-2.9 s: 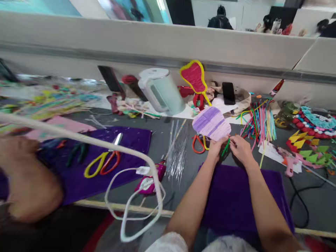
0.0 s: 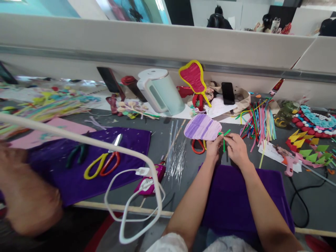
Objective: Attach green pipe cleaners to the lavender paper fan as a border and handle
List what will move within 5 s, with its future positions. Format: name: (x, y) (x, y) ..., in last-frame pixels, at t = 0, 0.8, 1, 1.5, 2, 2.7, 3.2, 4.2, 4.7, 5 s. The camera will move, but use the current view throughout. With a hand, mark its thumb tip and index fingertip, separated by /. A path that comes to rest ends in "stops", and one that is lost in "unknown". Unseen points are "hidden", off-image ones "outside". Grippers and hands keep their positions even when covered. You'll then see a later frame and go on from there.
lavender striped paper fan: (203, 129) (211, 125) (213, 123) (212, 125) (211, 124) (212, 124) (210, 122) (208, 126) stops
green pipe cleaner: (224, 139) (231, 140) stops
left hand: (225, 135)/(221, 134) (233, 141)/(231, 137) (234, 142)/(233, 138) (233, 142)/(232, 136) (233, 141)/(231, 135) (232, 141)/(231, 135) (231, 140)/(229, 135) (228, 140)/(227, 137) (228, 140)/(225, 136) (227, 137)/(224, 135)
right hand: (230, 145)/(222, 138) (234, 137)/(233, 140) (235, 136)/(235, 139) (234, 137)/(235, 139) (233, 138)/(230, 139) (233, 139)/(232, 141) (231, 138)/(232, 142) (232, 139)/(230, 141) (229, 143)/(225, 139) (229, 140)/(227, 139)

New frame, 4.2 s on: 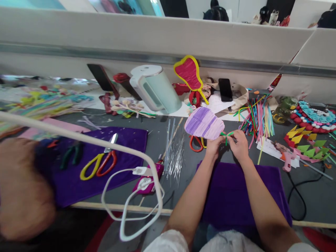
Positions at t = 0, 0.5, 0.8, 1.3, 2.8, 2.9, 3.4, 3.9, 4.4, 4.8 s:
left hand: (226, 137)/(225, 134) (225, 137)/(223, 133) (224, 135)/(222, 133) (226, 135)/(224, 133) (227, 136)/(225, 135) (226, 136)/(224, 135) (231, 140)/(228, 138) (232, 140)/(231, 136) (233, 141)/(231, 135) (231, 138)/(228, 132)
right hand: (230, 136)/(228, 138) (227, 140)/(223, 137) (227, 138)/(225, 136) (230, 135)/(229, 137) (228, 139)/(222, 139) (228, 140)/(223, 138) (233, 136)/(232, 134) (234, 134)/(237, 133) (234, 134)/(236, 134) (233, 134)/(230, 134)

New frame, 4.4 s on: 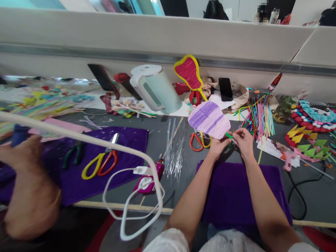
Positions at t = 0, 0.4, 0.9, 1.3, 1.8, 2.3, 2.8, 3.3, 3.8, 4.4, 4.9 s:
lavender striped paper fan: (209, 120) (207, 120) (209, 120) (202, 123) (204, 121) (203, 121) (205, 122) (202, 122) (201, 121) (202, 121) (202, 125)

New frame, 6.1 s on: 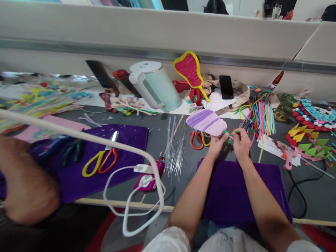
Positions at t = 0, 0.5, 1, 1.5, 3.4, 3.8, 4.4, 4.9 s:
lavender striped paper fan: (206, 123) (199, 126) (198, 127) (200, 128) (219, 140) (199, 120) (206, 121) (203, 120)
left hand: (231, 134)/(227, 135) (227, 131)/(225, 133) (224, 130)/(221, 131) (226, 132)/(223, 134) (231, 136)/(228, 134) (223, 129)/(222, 129) (226, 130)/(225, 133) (228, 132)/(226, 131)
right hand: (234, 133)/(233, 134) (233, 133)/(234, 125) (230, 135)/(226, 131) (229, 135)/(226, 130) (232, 135)/(232, 137) (231, 133)/(232, 133) (231, 137)/(226, 136) (231, 135)/(232, 139)

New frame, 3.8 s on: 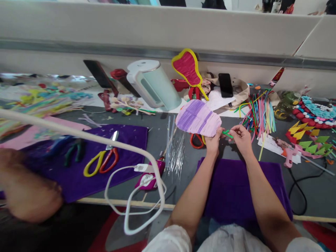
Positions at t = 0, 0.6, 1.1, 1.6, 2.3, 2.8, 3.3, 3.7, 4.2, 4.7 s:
lavender striped paper fan: (198, 118) (205, 119) (202, 119) (199, 126) (199, 119) (200, 121) (199, 120) (201, 121) (199, 121) (199, 124)
right hand: (230, 132)/(232, 131) (231, 136)/(225, 135) (231, 133)/(232, 138) (229, 131)/(231, 134) (232, 132)/(229, 133) (229, 132)/(227, 133) stops

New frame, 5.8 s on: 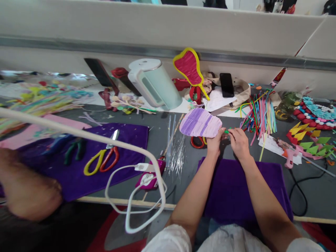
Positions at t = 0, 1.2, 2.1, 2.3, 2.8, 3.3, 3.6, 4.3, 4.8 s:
lavender striped paper fan: (201, 123) (200, 120) (201, 122) (199, 119) (200, 118) (201, 117) (199, 118) (202, 116) (204, 116)
right hand: (231, 134)/(226, 131) (230, 134)/(226, 131) (229, 135)/(225, 132) (230, 133)/(229, 134) (229, 134)/(228, 136) (229, 134)/(229, 137) (229, 133)/(229, 134) (230, 136)/(228, 137) (230, 134)/(229, 139)

